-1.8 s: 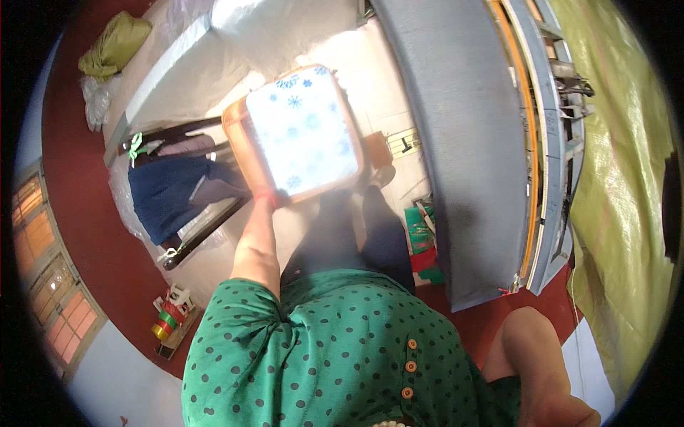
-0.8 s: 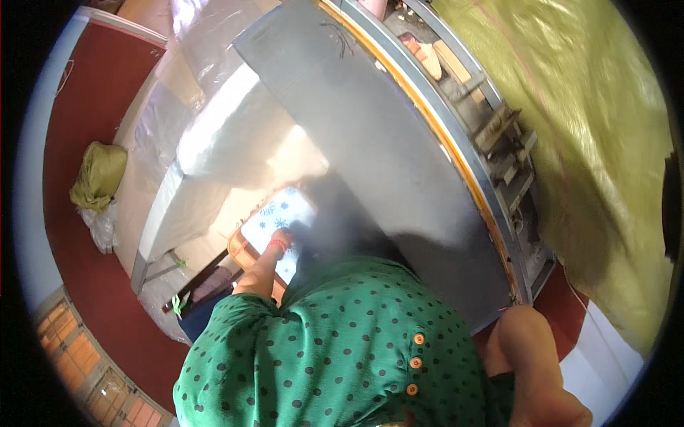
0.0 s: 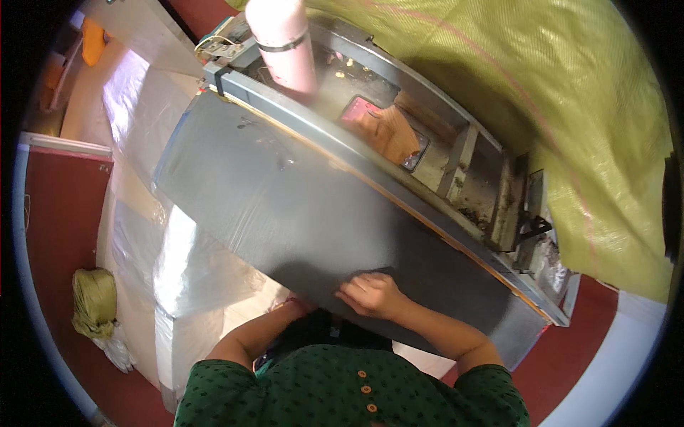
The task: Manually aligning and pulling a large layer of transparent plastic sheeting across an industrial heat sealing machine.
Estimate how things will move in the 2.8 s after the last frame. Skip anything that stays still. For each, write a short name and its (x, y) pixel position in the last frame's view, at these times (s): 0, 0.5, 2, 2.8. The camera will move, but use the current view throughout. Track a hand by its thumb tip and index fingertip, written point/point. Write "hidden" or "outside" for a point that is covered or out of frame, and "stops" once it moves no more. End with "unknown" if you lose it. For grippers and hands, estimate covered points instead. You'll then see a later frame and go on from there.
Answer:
large transparent plastic sheet: (203, 262) (203, 262) (230, 226) (267, 276)
left hand: (328, 295)/(325, 282) (332, 263)/(331, 251) (229, 275)/(232, 268) (309, 319)/(305, 321)
right hand: (343, 292)/(349, 288) (348, 283)/(353, 281) (304, 219)/(305, 215) (378, 337)/(377, 336)

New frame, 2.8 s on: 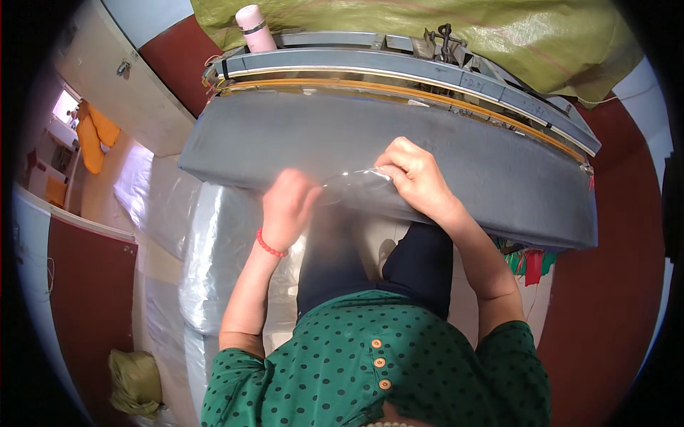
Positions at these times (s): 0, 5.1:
large transparent plastic sheet: (283, 224) (294, 239)
right hand: (386, 169)/(383, 167) (577, 417)/(605, 390)

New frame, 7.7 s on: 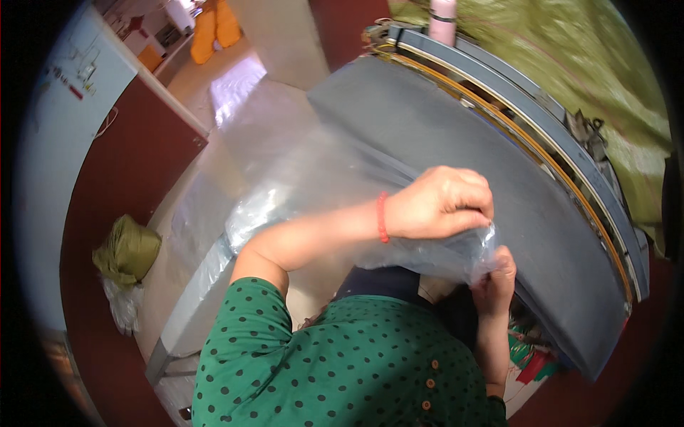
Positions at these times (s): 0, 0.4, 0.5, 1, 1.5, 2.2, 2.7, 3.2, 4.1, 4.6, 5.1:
large transparent plastic sheet: (331, 203) (450, 219) (456, 224) (458, 214) (457, 199) (469, 247) (462, 224) (519, 239) (473, 192) (427, 168) (398, 174)
left hand: (484, 222)/(483, 216) (495, 190)/(494, 186) (508, 194)/(512, 184) (511, 166)/(514, 159) (491, 65)/(491, 73) (299, 79)/(303, 81) (361, 91)/(356, 73) (381, 98)/(374, 83) (342, 66)/(334, 56) (274, 167)/(271, 155) (222, 255)/(219, 250)
right hand: (508, 251)/(490, 258) (562, 220)/(555, 212) (562, 215)/(551, 210) (554, 192)/(543, 206) (477, 295)/(472, 277) (602, 377)/(604, 373) (590, 332)/(590, 335) (632, 297)/(636, 295) (596, 305)/(610, 301) (500, 159)/(508, 131) (485, 122)/(496, 107)

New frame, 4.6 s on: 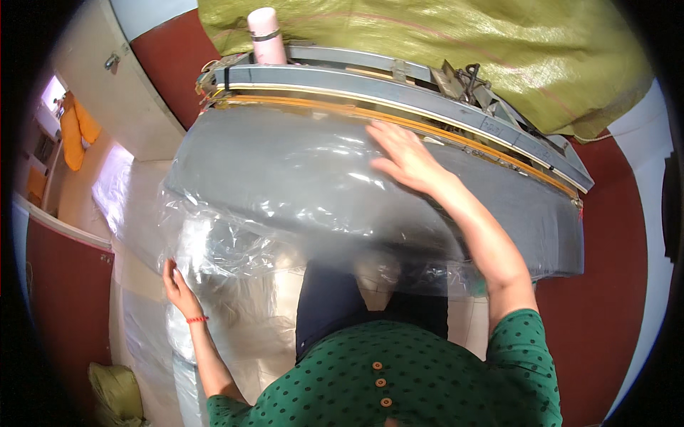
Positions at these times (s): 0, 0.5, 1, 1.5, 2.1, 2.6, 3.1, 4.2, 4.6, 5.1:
large transparent plastic sheet: (310, 208) (289, 217) (232, 272) (254, 246) (294, 288) (455, 246) (464, 246) (409, 250) (371, 228) (363, 246)
left hand: (175, 272)/(167, 260) (185, 367)/(180, 363) (194, 378)/(191, 380) (160, 378)/(161, 376) (130, 166)/(134, 150) (358, 138)/(353, 144) (366, 169)/(359, 175) (309, 197)/(319, 197) (240, 143)/(246, 125) (292, 177)/(291, 162)
right hand: (382, 161)/(379, 128) (351, 127)/(358, 104) (354, 168)/(343, 146) (348, 195)/(341, 182) (387, 307)/(385, 298) (581, 239)/(578, 239) (554, 252)/(557, 258) (560, 221)/(561, 227) (576, 238)/(577, 245) (577, 239)/(577, 247)

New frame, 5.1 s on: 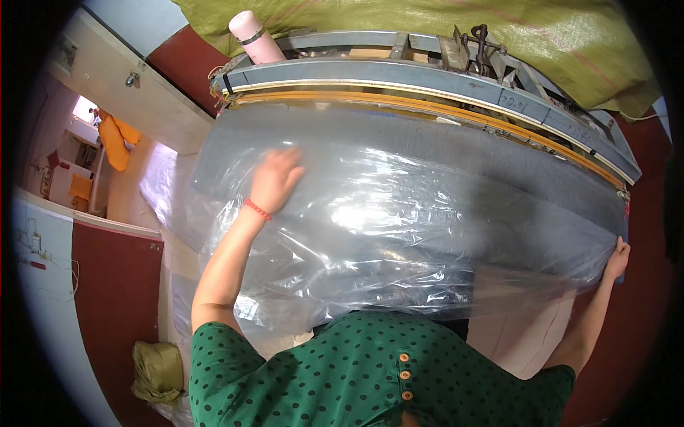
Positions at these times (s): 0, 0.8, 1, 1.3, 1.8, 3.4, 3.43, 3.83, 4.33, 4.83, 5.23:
large transparent plastic sheet: (379, 235) (443, 219) (439, 201) (447, 200) (437, 197) (388, 239) (385, 240) (389, 230) (396, 232) (430, 211) (449, 194)
left hand: (299, 169)/(298, 154) (262, 93)/(266, 97) (260, 103)/(263, 106) (267, 95)/(267, 100) (258, 102)/(264, 98) (231, 183)/(235, 183) (209, 170)/(212, 171) (278, 173)/(276, 151) (286, 139)/(277, 140) (239, 109)/(245, 113) (251, 96)/(251, 102)
right hand: (622, 238)/(621, 247) (636, 218)/(631, 222) (613, 181)/(611, 186) (613, 180)/(613, 185) (621, 186)/(617, 186) (618, 239)/(620, 244) (618, 240)/(620, 245) (619, 243)/(620, 249) (638, 264)/(636, 261) (630, 211)/(626, 215) (614, 179)/(614, 184)

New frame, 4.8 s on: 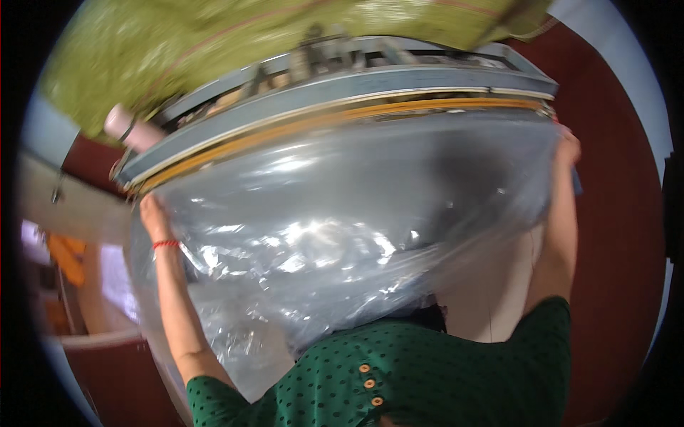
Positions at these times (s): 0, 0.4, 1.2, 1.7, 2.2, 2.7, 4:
large transparent plastic sheet: (342, 224) (359, 198) (308, 229) (288, 257) (374, 236) (341, 248) (347, 222)
left hand: (149, 194)/(155, 195) (157, 175)/(159, 180) (154, 190)/(154, 187) (185, 262)/(173, 248) (353, 201)/(343, 188) (181, 215)/(179, 204) (173, 174)/(177, 174)
right hand: (564, 127)/(562, 132) (535, 104)/(536, 110) (416, 66)/(422, 56) (393, 138)/(401, 140) (535, 147)/(539, 153) (541, 150)/(545, 154) (552, 124)/(547, 122)

